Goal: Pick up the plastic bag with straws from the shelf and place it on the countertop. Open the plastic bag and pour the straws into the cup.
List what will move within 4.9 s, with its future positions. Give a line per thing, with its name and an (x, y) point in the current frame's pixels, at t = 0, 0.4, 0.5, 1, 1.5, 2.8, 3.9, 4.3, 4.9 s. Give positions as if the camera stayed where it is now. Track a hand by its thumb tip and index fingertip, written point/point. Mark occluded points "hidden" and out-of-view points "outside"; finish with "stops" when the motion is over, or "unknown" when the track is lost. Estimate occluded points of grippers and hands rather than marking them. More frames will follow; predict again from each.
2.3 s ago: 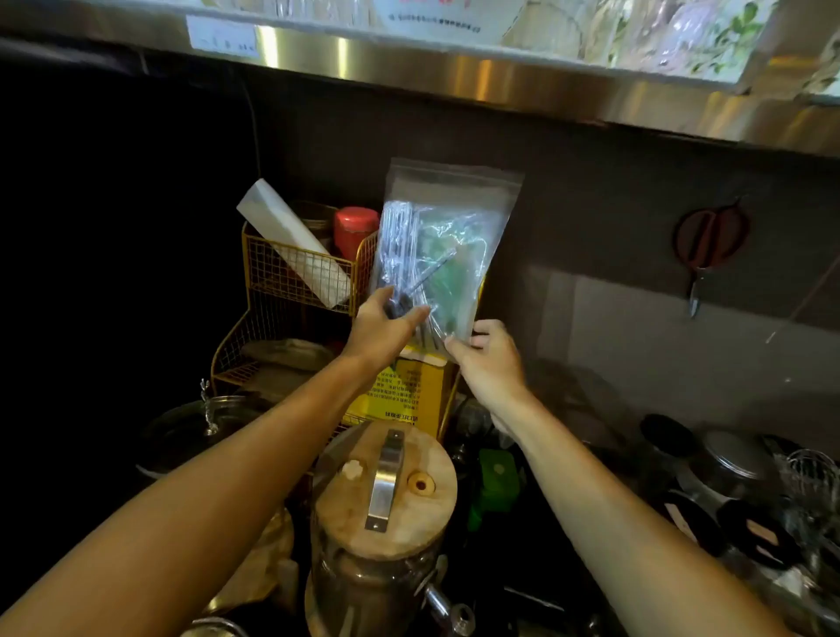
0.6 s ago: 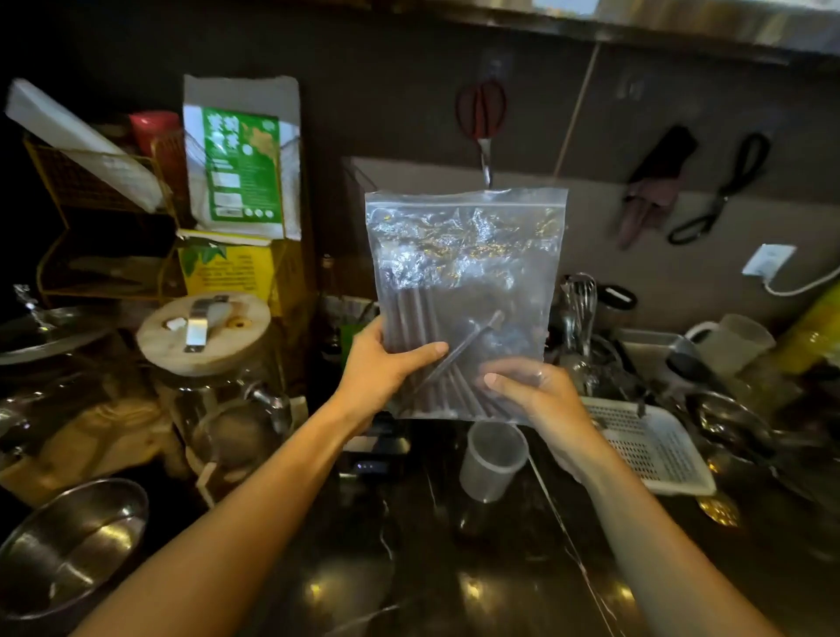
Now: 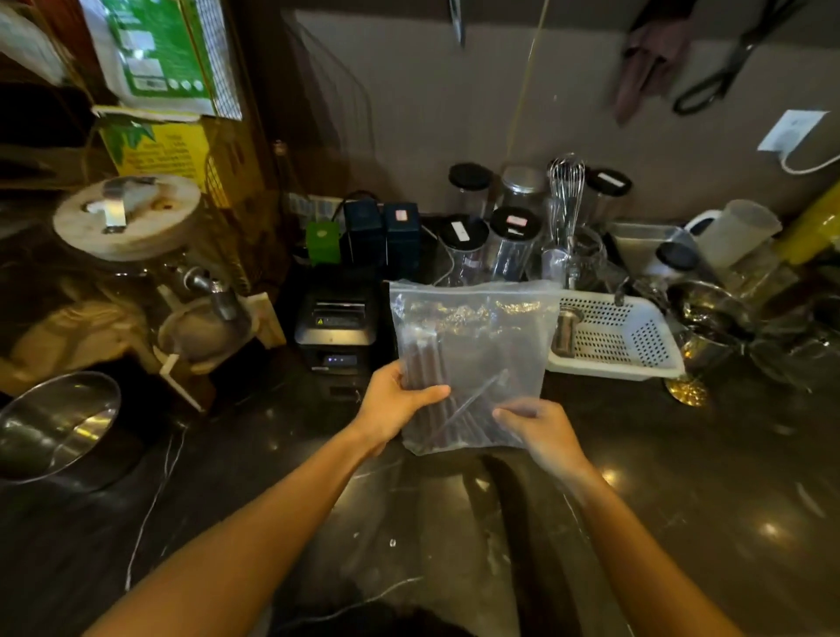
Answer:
clear plastic zip bag: (471, 365) (469, 400) (470, 394) (492, 394) (483, 398) (499, 403) (503, 388) stops
bunch of wrapped brown straws: (433, 387) (430, 417) (430, 413) (453, 403) (454, 420) hidden hidden (490, 403) (493, 404)
left hand: (445, 394)/(434, 370) (443, 420)/(434, 393) (442, 416)/(435, 393) (463, 411)/(461, 392) (452, 387)/(456, 353) (479, 372)/(483, 386) (493, 373)/(499, 369) (475, 354)/(479, 364) (451, 349)/(454, 360)
right hand: (494, 413)/(489, 412) (499, 434)/(506, 419) (517, 421)/(540, 401) (494, 334)/(476, 367) (479, 364)/(468, 376) (488, 367)/(480, 388) (507, 367)/(517, 386) (536, 379)/(542, 409) (562, 372)/(565, 392)

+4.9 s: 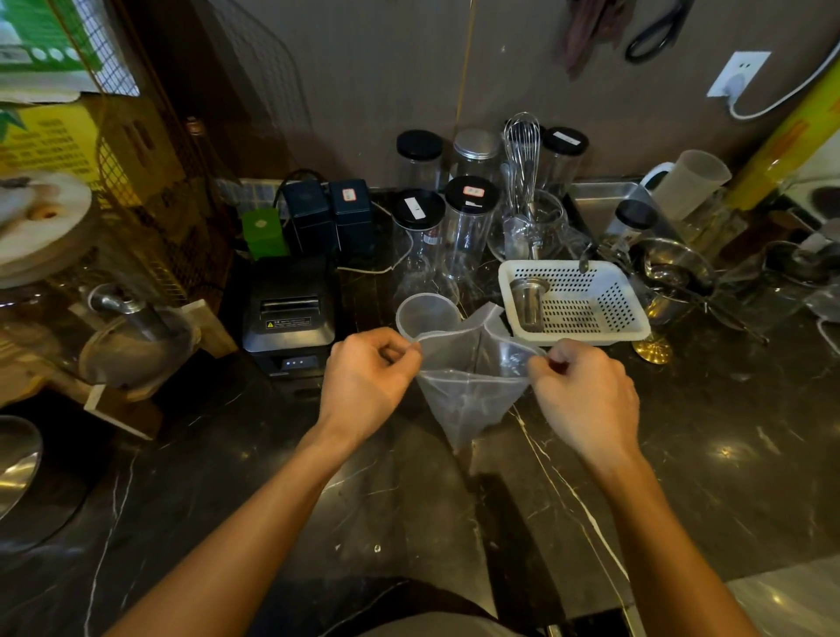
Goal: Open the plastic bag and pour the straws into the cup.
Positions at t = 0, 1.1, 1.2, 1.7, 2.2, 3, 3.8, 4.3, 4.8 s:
clear plastic zip bag: (470, 381) (458, 383) (454, 383) (449, 375) (449, 363) (498, 243) (461, 229) (458, 225) (449, 215)
bunch of wrapped brown straws: (466, 401) (458, 408) (452, 409) (431, 411) (458, 393) (515, 266) (484, 253) stops
left hand: (416, 347)/(420, 359) (445, 361)/(447, 337) (450, 358)/(452, 330) (436, 326)/(442, 327) (423, 312)/(430, 307) (397, 246)/(408, 250) (374, 286)/(386, 291) (378, 294)/(389, 298) (379, 301)/(389, 304)
right hand: (535, 358)/(539, 379) (478, 376)/(488, 382) (470, 380)/(478, 388) (495, 396)/(496, 388) (506, 385)/(494, 386) (595, 222)/(583, 225) (540, 165)/(524, 177) (531, 151)/(525, 177) (517, 127)/(504, 132)

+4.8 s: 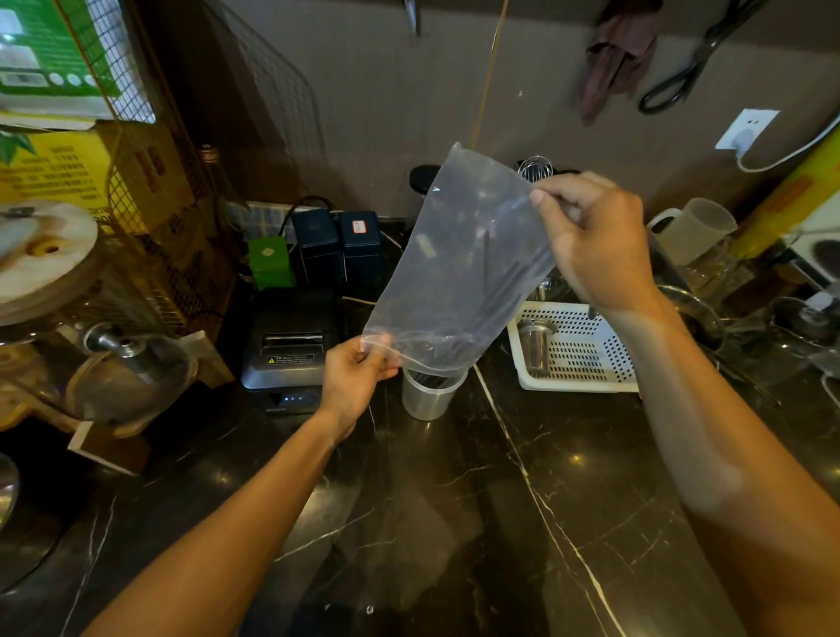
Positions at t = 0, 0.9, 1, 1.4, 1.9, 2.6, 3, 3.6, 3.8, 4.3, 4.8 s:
clear plastic zip bag: (465, 267) (461, 260) (467, 248) (471, 242) (464, 255) (463, 246) (453, 220) (450, 215) (448, 199) (443, 212) (447, 198)
bunch of wrapped brown straws: (492, 299) (446, 350) (435, 358) (430, 361) (434, 364) stops
left hand: (386, 345)/(396, 348) (374, 330)/(385, 338) (371, 320)/(383, 326) (370, 309)/(382, 315) (373, 327)/(384, 327) (369, 316)/(378, 314) (362, 309)/(372, 309) (359, 309)/(370, 305) (356, 303)/(367, 300) (356, 309)/(367, 307) (350, 297)/(364, 300)
right hand: (542, 191)/(528, 193) (552, 194)/(542, 207) (567, 183)/(553, 196) (575, 184)/(558, 198) (551, 192)/(539, 207) (560, 184)/(547, 204) (552, 167)/(542, 154) (563, 150)/(544, 143) (567, 131)/(548, 123) (557, 147)/(538, 137) (571, 137)/(553, 125)

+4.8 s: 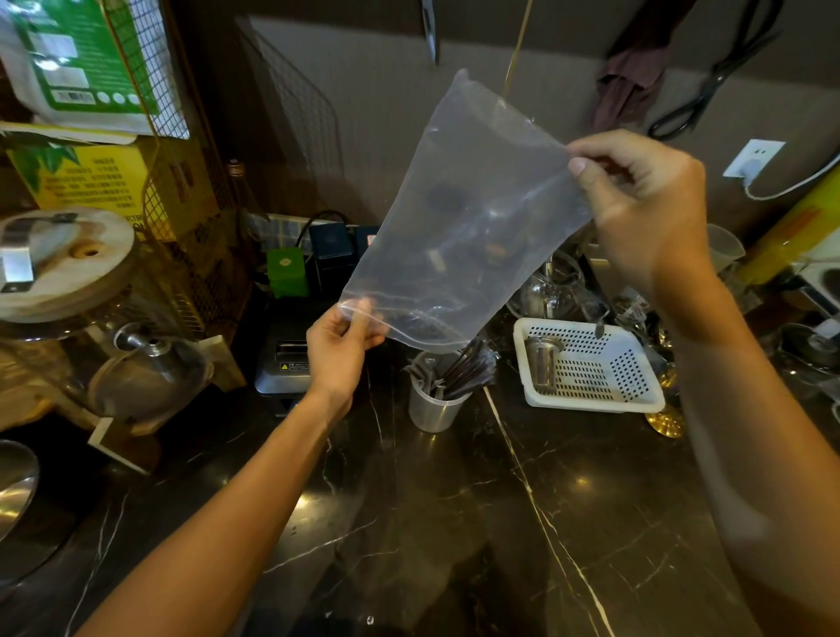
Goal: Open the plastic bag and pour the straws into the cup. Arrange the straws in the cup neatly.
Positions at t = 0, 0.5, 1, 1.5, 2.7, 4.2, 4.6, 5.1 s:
clear plastic zip bag: (463, 217) (507, 287) (641, 453) (665, 541) (651, 548) stops
bunch of wrapped brown straws: (448, 374) (448, 374) (448, 374) (448, 374) (448, 374) (443, 386) (445, 392) (448, 386)
left hand: (365, 307)/(378, 311) (381, 297)/(401, 310) (541, 423)/(539, 403) (578, 496)/(578, 489) (530, 404)/(526, 388) (423, 391)/(431, 374) (425, 405)/(430, 390) (438, 386)/(440, 378)
right hand: (581, 164)/(564, 152) (639, 234)/(627, 223) (739, 459)/(741, 455) (761, 576)/(755, 571) (556, 413)/(558, 399) (440, 376)/(437, 363) (443, 381)/(436, 371) (444, 379)/(440, 359)

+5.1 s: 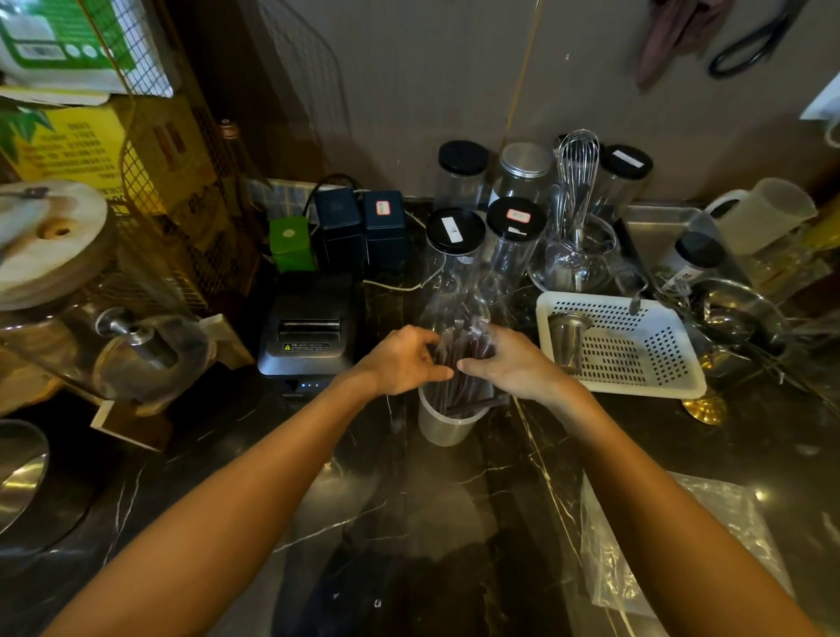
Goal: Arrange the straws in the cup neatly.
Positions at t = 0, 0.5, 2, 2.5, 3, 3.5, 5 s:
bunch of wrapped brown straws: (459, 370) (456, 376) (452, 385) (452, 383) (458, 395) (458, 395) (452, 384)
pair of wrapped brown straws: (479, 406) (479, 406) (475, 383) (519, 354) (514, 294) (438, 295) hidden
left hand: (449, 370)/(451, 361) (449, 364)/(437, 369) (437, 372)/(430, 351) (429, 363)/(425, 336) (457, 384)/(463, 398) (452, 306)/(459, 315) (440, 380)/(425, 361)
right hand: (456, 363)/(452, 340) (454, 364)/(436, 335) (498, 333)/(496, 348) (561, 287)/(554, 305) (592, 252)/(571, 266) (489, 346)/(478, 351) (472, 372)/(492, 386)

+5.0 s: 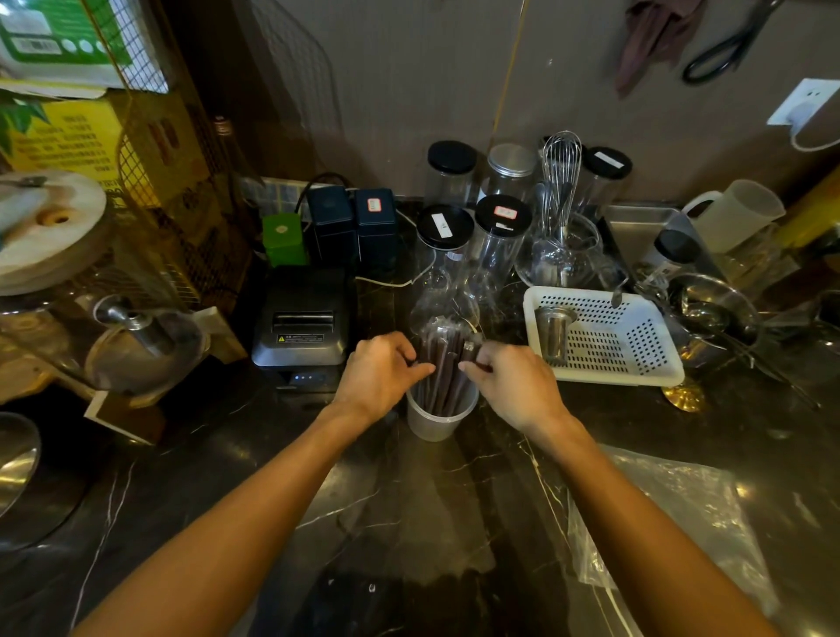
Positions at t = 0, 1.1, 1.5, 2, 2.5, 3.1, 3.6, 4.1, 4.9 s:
bunch of wrapped brown straws: (444, 369) (439, 367) (440, 370) (441, 369) (443, 370) (443, 371) (444, 367) (443, 366) (454, 327)
translucent plastic cup: (438, 410) (438, 410) (438, 410) (438, 410) (438, 410) (438, 410) (438, 410) (438, 410) (449, 369)
left hand: (432, 368)/(417, 350) (430, 368)/(434, 351) (416, 369)/(417, 348) (425, 356)/(429, 313) (430, 359)/(433, 300) (418, 371)/(420, 369) (422, 354)/(415, 362) (420, 364)/(418, 364) (421, 332)/(425, 331)
right hand: (462, 360)/(482, 372) (452, 352)/(452, 349) (462, 358)/(463, 362) (461, 343)/(461, 310) (469, 345)/(466, 304) (467, 374)/(467, 380) (460, 356)/(461, 363) (465, 362)/(462, 359) (483, 337)/(481, 337)

